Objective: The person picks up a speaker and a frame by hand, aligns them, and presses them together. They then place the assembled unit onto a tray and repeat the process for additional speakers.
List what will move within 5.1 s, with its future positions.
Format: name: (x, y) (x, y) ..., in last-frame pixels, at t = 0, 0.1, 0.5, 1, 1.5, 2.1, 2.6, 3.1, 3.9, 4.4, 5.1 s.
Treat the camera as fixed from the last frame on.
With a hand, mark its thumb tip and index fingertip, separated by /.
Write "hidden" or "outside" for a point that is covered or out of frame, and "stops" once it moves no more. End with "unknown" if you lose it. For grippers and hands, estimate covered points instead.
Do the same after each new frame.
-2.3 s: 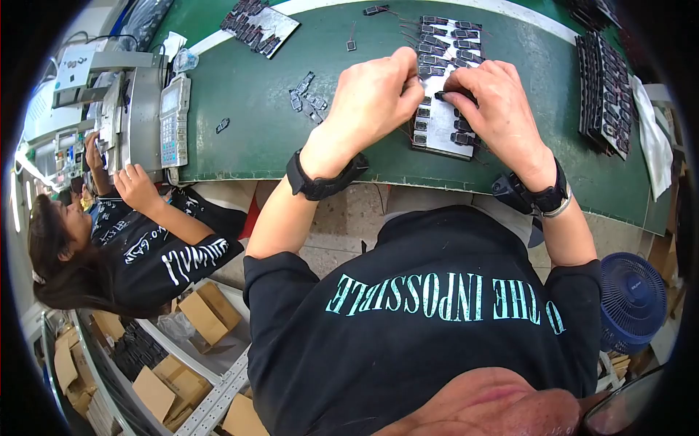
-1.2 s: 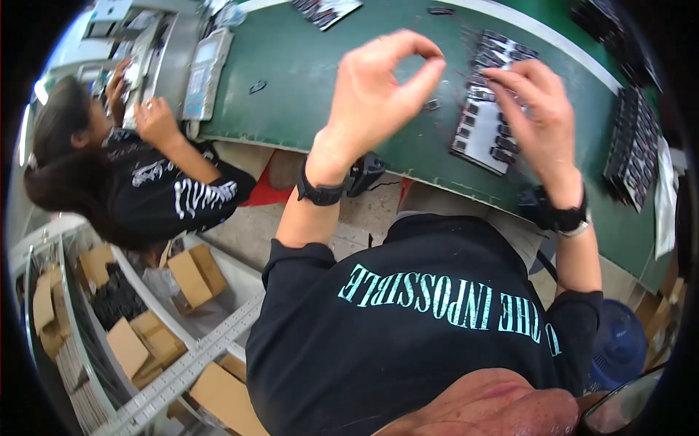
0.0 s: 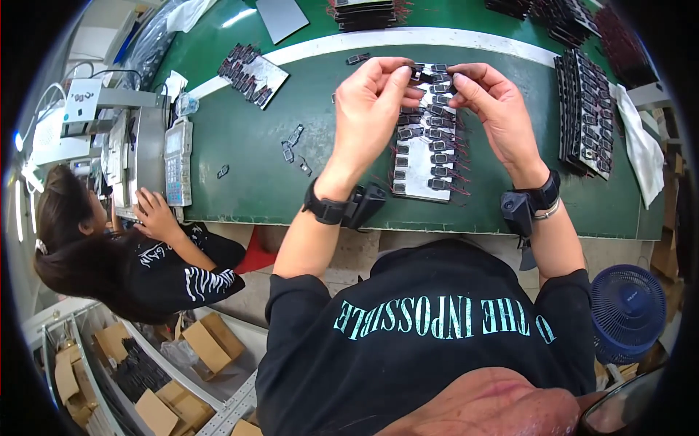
small wired speaker: (451, 83) (445, 86) (430, 90) (427, 93) (427, 95) (435, 91) (432, 101) (430, 100) (353, 72) (339, 95) (406, 141)
black plastic speaker frame: (421, 74) (428, 79) (428, 89) (426, 93) (427, 95) (435, 91) (432, 101) (430, 100) (356, 70) (342, 93) (407, 141)
small wired speaker: (402, 149) (402, 149) (402, 149) (402, 149) (402, 149) (402, 149) (402, 149) (402, 149) (402, 149) (401, 139) (480, 81)
left hand: (408, 75)/(410, 69) (412, 76)/(415, 74) (422, 88)/(431, 83) unknown
right hand: (460, 81)/(447, 69) (457, 87)/(445, 76) (443, 89)/(435, 78) (439, 90)/(434, 84) (442, 92)/(440, 85) (443, 103)/(435, 84) (442, 89)/(427, 77) (441, 91)/(433, 73) (438, 107)/(433, 98) (411, 145)/(409, 135) (481, 87)/(475, 72)

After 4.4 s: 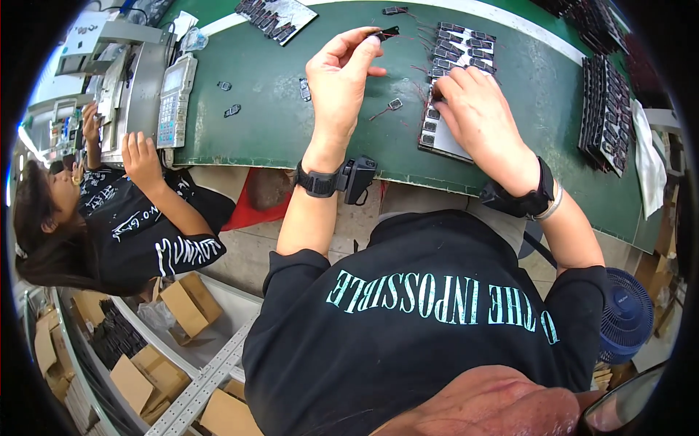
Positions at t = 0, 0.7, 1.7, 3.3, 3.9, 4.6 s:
small wired speaker: (382, 35) (440, 99) (433, 103) stops
black plastic speaker frame: (386, 34) (441, 99) (435, 104) stops
small wired speaker: (436, 96) (526, 56) (509, 55) (448, 61) (446, 65) (443, 55)
black plastic speaker frame: hidden hidden (320, 102) (442, 64) (442, 68) (441, 56)
left hand: (374, 40)/(375, 28) (431, 96)/(426, 88) (310, 107)/(314, 95) (450, 71)/(447, 50) (446, 69)/(443, 58) (433, 55)/(432, 49)
right hand: (444, 105)/(444, 93) (525, 63)/(518, 48) (515, 56)/(498, 43) (460, 63)/(456, 53) (455, 64)/(449, 47) (450, 59)/(443, 36)

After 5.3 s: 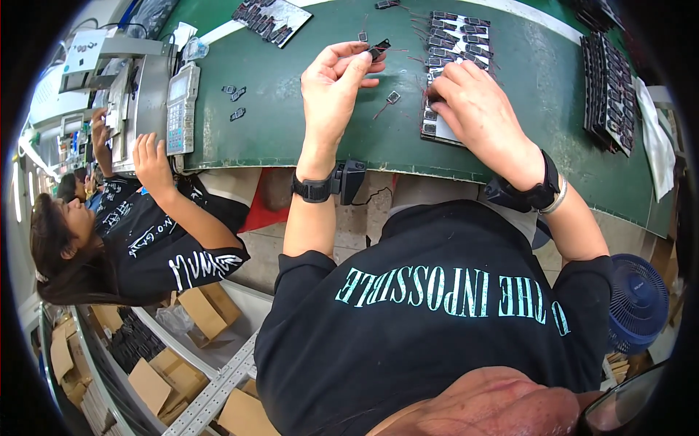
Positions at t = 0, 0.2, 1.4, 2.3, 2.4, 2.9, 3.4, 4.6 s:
small wired speaker: (375, 51) (379, 50) (439, 110) (468, 186) stops
black plastic speaker frame: (378, 49) (382, 48) (441, 110) (470, 187) stops
small wired speaker: (433, 100) (434, 99) (514, 52) (510, 128) (499, 132) (496, 125) (468, 91) (374, 45)
black plastic speaker frame: hidden hidden hidden (362, 111) (376, 102) (482, 110) (460, 87) (376, 46)
left hand: (367, 56)/(367, 48) (371, 55)/(371, 46) (427, 95)/(420, 90) (374, 137)/(366, 128) (393, 136)/(386, 123) (501, 153)/(504, 132) (475, 99)/(478, 90) (369, 44)/(368, 38)
right hand: (442, 105)/(439, 93) (443, 104)/(440, 90) (530, 55)/(517, 43) (521, 146)/(511, 132) (512, 152)/(503, 139) (520, 150)/(517, 140) (496, 101)/(494, 94) (450, 113)/(447, 103)

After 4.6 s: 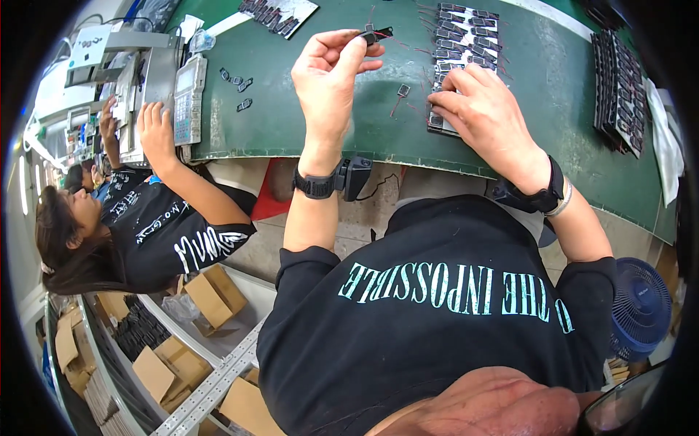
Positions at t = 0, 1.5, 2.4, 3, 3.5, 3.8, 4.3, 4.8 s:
small wired speaker: (372, 36) (424, 112) (436, 145) stops
black plastic speaker frame: (377, 35) (426, 112) (439, 146) stops
small wired speaker: (435, 107) (504, 25) (505, 37) (519, 102) (511, 102) (491, 75) (476, 41) (472, 36)
black plastic speaker frame: (327, 120) (327, 120) (334, 70) (488, 92) (492, 93) (475, 71) (462, 45) (460, 41)
left hand: (360, 41)/(360, 34) (430, 97)/(426, 89) (340, 78)/(332, 76) (514, 123)/(519, 103) (505, 122)/(513, 100) (484, 93)/(490, 69) (465, 51)/(469, 29) (460, 47)/(463, 25)
right hand: (445, 110)/(442, 100) (516, 25)/(504, 14) (526, 42)/(509, 28) (543, 124)/(535, 112) (538, 123)/(534, 109) (515, 89)/(512, 76) (499, 39)/(494, 32) (496, 34)/(489, 27)

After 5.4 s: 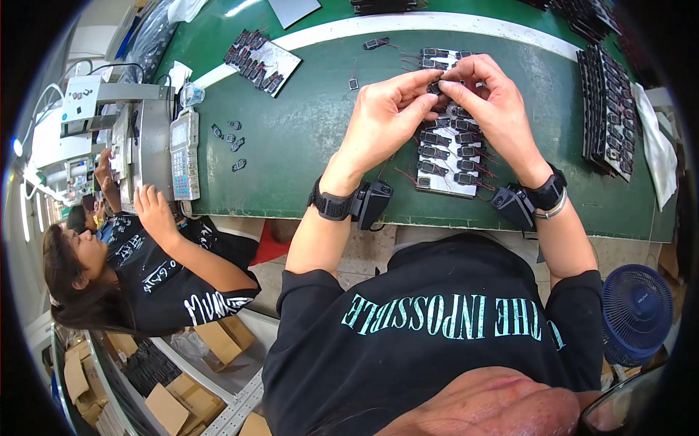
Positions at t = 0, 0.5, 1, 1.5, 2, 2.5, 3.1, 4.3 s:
small wired speaker: (436, 87) (443, 96) (439, 96) (369, 120) (375, 147) (433, 193) (456, 208) (443, 192)
black plastic speaker frame: (434, 87) (443, 96) (439, 96) (373, 117) (379, 145) (436, 193) (458, 209) (445, 193)
small wired speaker: (424, 182) (424, 182) (424, 182) (425, 154) (424, 155) (524, 87) (530, 87) (511, 80)
left hand: (433, 99)/(437, 70) (437, 106)/(436, 61) (433, 106)/(436, 71) (362, 126)/(361, 101) (369, 155)/(369, 140) (415, 188)/(419, 175) (445, 209)/(444, 199) (455, 161)/(454, 135)
right hand: (448, 85)/(448, 80) (454, 93)/(445, 80) (448, 99)/(442, 84) (437, 181)/(431, 168) (435, 196)/(428, 184) (538, 133)/(527, 112) (564, 136)/(551, 116) (552, 113)/(540, 98)

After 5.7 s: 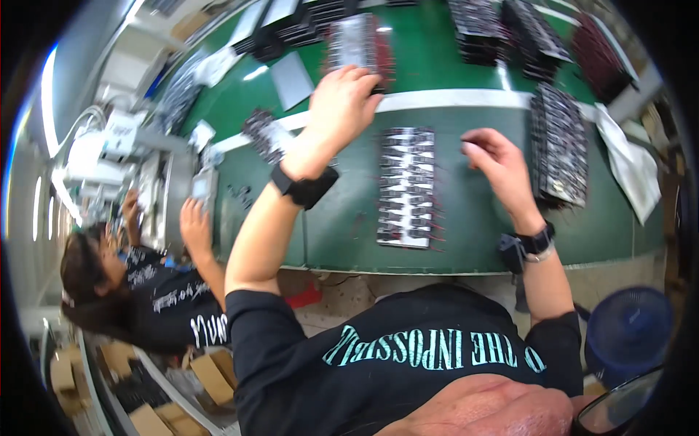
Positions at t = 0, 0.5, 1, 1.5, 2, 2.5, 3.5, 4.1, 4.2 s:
metal tray of speakers: (406, 186) (406, 186) (406, 186) (406, 186) (412, 181) (416, 169) (574, 146) (568, 140) (565, 147)
small wired speaker: (465, 147) (472, 144) (455, 159) (448, 166) hidden hidden hidden hidden hidden
left hand: (381, 98)/(378, 81) (441, 122)/(436, 110) (384, 221)/(368, 190) (391, 239)/(376, 207) (392, 237)/(374, 206) (391, 219)/(367, 188) (559, 205)/(547, 149) (555, 208)/(547, 163) (506, 202)/(503, 181)
right hand: (468, 148)/(463, 140) (478, 147)/(479, 136) (457, 155)/(452, 153) (453, 157)/(447, 154) (441, 105)/(438, 105) (448, 100)/(445, 100) (589, 74)/(582, 71) (597, 80)/(591, 74) (618, 89)/(613, 74)

